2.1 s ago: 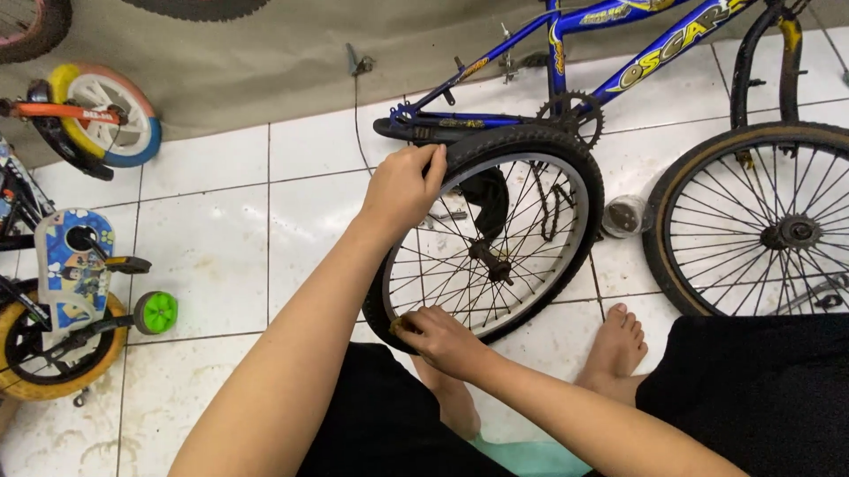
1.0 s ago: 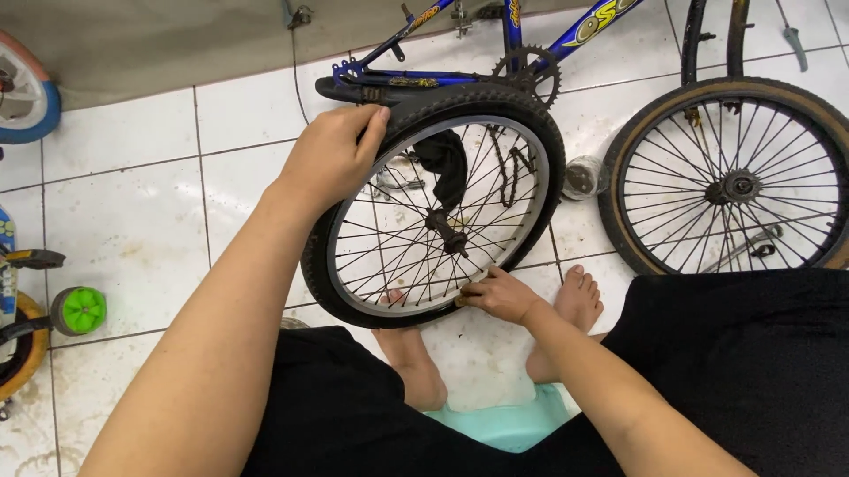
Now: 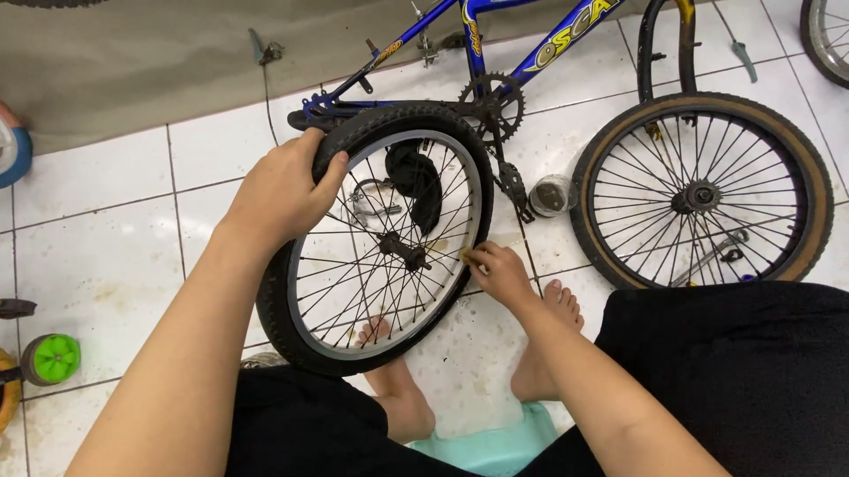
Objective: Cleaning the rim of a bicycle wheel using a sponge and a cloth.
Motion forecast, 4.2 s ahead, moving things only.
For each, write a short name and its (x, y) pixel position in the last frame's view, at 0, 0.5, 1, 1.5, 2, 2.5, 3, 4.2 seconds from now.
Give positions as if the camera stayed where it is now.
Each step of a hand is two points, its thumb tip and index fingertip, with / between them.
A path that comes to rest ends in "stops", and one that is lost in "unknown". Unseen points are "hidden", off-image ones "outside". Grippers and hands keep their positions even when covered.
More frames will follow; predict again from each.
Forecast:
small yellowish sponge: (467, 256) (465, 262) (468, 263) (469, 235) (472, 235) (481, 229) (474, 219) (473, 209)
left hand: (338, 154)/(322, 155) (346, 151)/(333, 133) (344, 151)/(330, 134) (353, 155)/(339, 131) (353, 156)/(336, 133) (362, 161)/(341, 137) (357, 164)/(338, 141) (349, 162)/(328, 144)
right hand: (470, 263)/(465, 256) (466, 268)/(460, 261) (470, 269)/(466, 265) (470, 248)/(465, 240) (479, 248)/(467, 236) (488, 235)/(479, 226) (474, 225)/(471, 220) (475, 215)/(477, 215)

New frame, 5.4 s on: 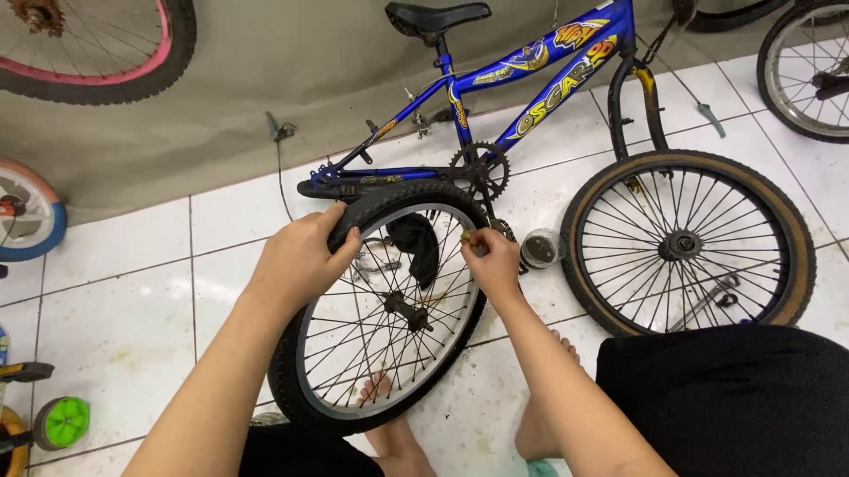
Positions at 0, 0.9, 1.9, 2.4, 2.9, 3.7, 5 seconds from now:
black-tired bicycle wheel with silver rim: (394, 306) (401, 307) (397, 307) (395, 308) (400, 296) (400, 284) (403, 279)
small yellowish sponge: (472, 238) (490, 213) (470, 215) (482, 264) (481, 294) (383, 211) (422, 369)
left hand: (355, 230)/(339, 209) (360, 230)/(343, 208) (359, 231)/(343, 208) (350, 230)/(333, 211) (334, 232)/(319, 199) (348, 225)/(325, 181) (356, 207)/(358, 180)
right hand: (469, 245)/(471, 246) (491, 221)/(493, 217) (469, 219)/(466, 213) (481, 268)/(481, 264) (479, 301)/(479, 297) (394, 216)/(394, 210) (427, 374)/(420, 377)

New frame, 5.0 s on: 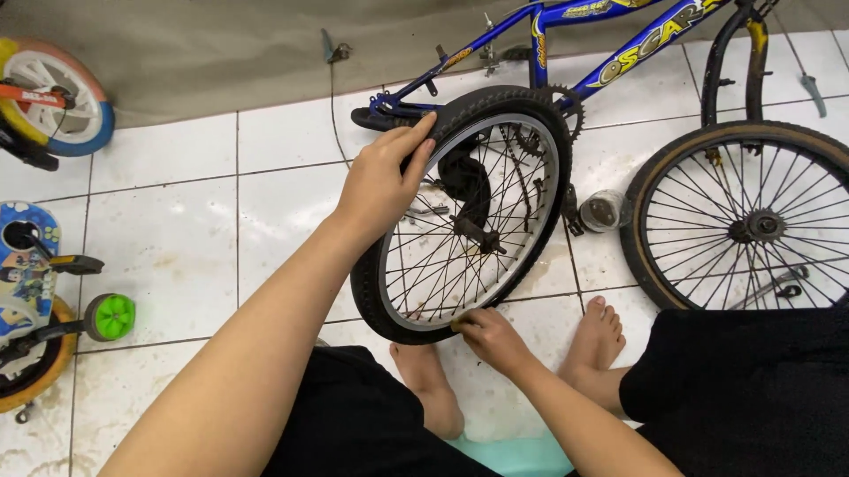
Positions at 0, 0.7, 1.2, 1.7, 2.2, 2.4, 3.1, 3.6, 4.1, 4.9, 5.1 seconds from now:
black-tired bicycle wheel with silver rim: (468, 224) (471, 220) (453, 220) (454, 216) (456, 214) (456, 213) (456, 209) (465, 210) stops
small yellowish sponge: (459, 322) (501, 237) (478, 244) (491, 264) (485, 281) (452, 296) (439, 290) (443, 294) (427, 293) (424, 315) (413, 298)
left hand: (430, 142)/(434, 113) (424, 151)/(420, 116) (439, 142)/(433, 111) (451, 147)/(449, 112) (448, 139)/(446, 109) (453, 145)/(445, 106) (453, 150)/(448, 105) (468, 159)/(467, 113) stops
right hand: (463, 327)/(456, 329) (503, 244)/(495, 232) (476, 251)/(476, 244) (496, 259)/(490, 260) (486, 281)/(486, 277) (455, 300)/(457, 292) (446, 297)/(440, 295) (452, 304)/(445, 298) (437, 300)/(429, 293) (434, 317)/(428, 312) (422, 306)/(414, 301)

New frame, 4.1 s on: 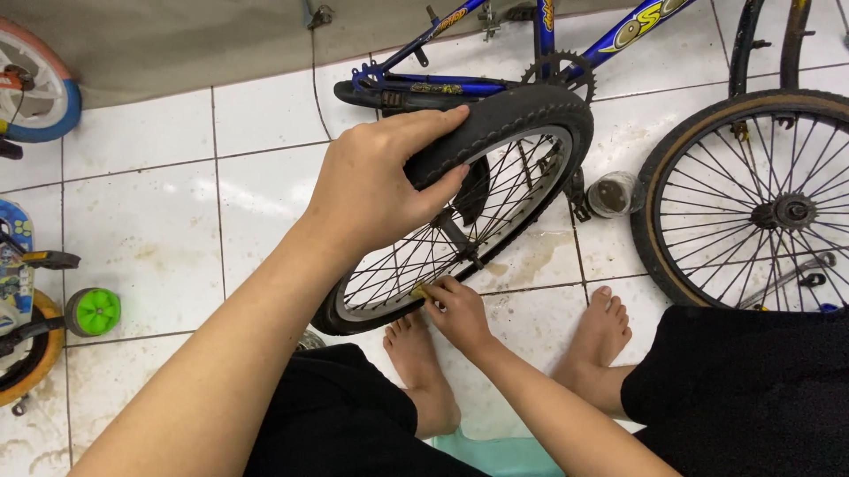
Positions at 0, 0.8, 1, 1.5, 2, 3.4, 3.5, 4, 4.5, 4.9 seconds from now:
small yellowish sponge: (421, 291) (418, 314) (406, 296) (449, 284) (440, 278) (484, 255) (481, 257) (493, 261) (502, 245) (505, 237)
right hand: (431, 298)/(422, 291) (428, 316)/(422, 311) (416, 305)/(407, 299) (455, 293)/(452, 282) (446, 287)/(442, 280) (485, 261)/(483, 256) (481, 263)/(478, 257) (489, 264)/(488, 262) (499, 252)/(502, 254) (506, 240)/(508, 244)

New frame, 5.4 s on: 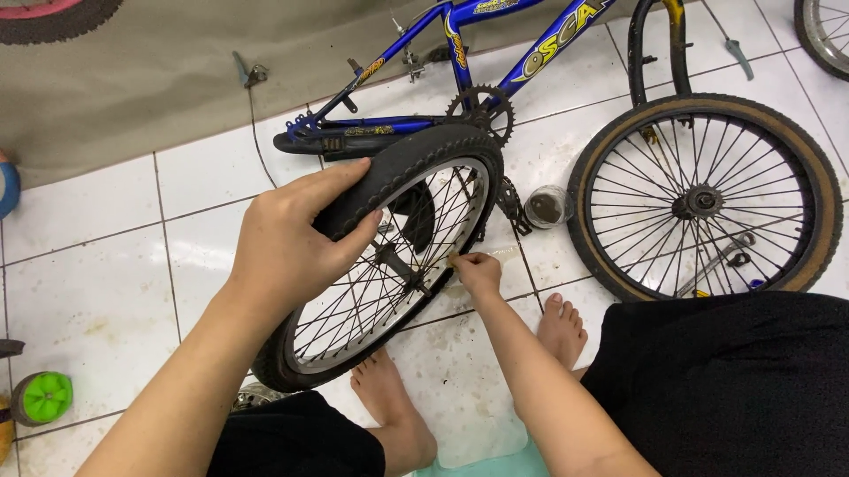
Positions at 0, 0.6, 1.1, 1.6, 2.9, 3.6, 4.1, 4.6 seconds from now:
black-tired bicycle wheel with silver rim: (389, 257) (391, 259) (391, 260) (399, 259) (391, 265) (364, 270) stops
small yellowish sponge: (452, 261) (456, 259) (469, 232) (480, 216) (481, 174) (401, 177) (366, 212) (330, 262)
left hand: (374, 212)/(365, 164) (378, 213)/(371, 165) (380, 216)/(372, 169) (385, 212)/(377, 166) (351, 186)/(374, 167) (333, 153)/(358, 157) (340, 148)/(365, 160) (332, 150)/(354, 158)
right hand: (456, 260)/(459, 263) (456, 258)/(461, 262) (472, 235)/(475, 235) (483, 215)/(486, 218) (481, 181)/(483, 178) (403, 180)/(402, 178) (366, 216)/(369, 208) (327, 272)/(326, 266)

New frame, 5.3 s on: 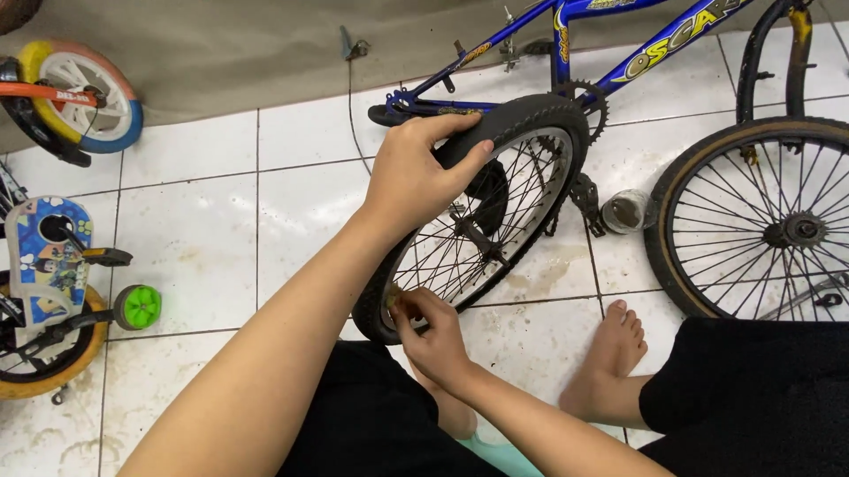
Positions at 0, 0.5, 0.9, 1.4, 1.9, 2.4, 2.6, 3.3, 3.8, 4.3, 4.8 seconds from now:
small yellowish sponge: (397, 303) (425, 311) (425, 312) (448, 305) (479, 287) (477, 286) (528, 251) (557, 186) (488, 147) (564, 156) (567, 189)
left hand: (484, 145)/(474, 116) (497, 148)/(488, 117) (495, 153)/(489, 123) (489, 159)/(483, 129) (485, 162)/(481, 131) (472, 148)/(469, 123) (455, 136)/(455, 112) (449, 136)/(447, 110) stops
right hand: (394, 305)/(390, 303) (431, 319)/(427, 310) (437, 320)/(428, 309) (443, 311)/(448, 308) (475, 295)/(479, 296) (473, 297)/(473, 288) (525, 255)/(529, 249) (550, 188)/(559, 193) (489, 150)/(492, 144) (569, 157)/(569, 151) (573, 191)/(570, 187)

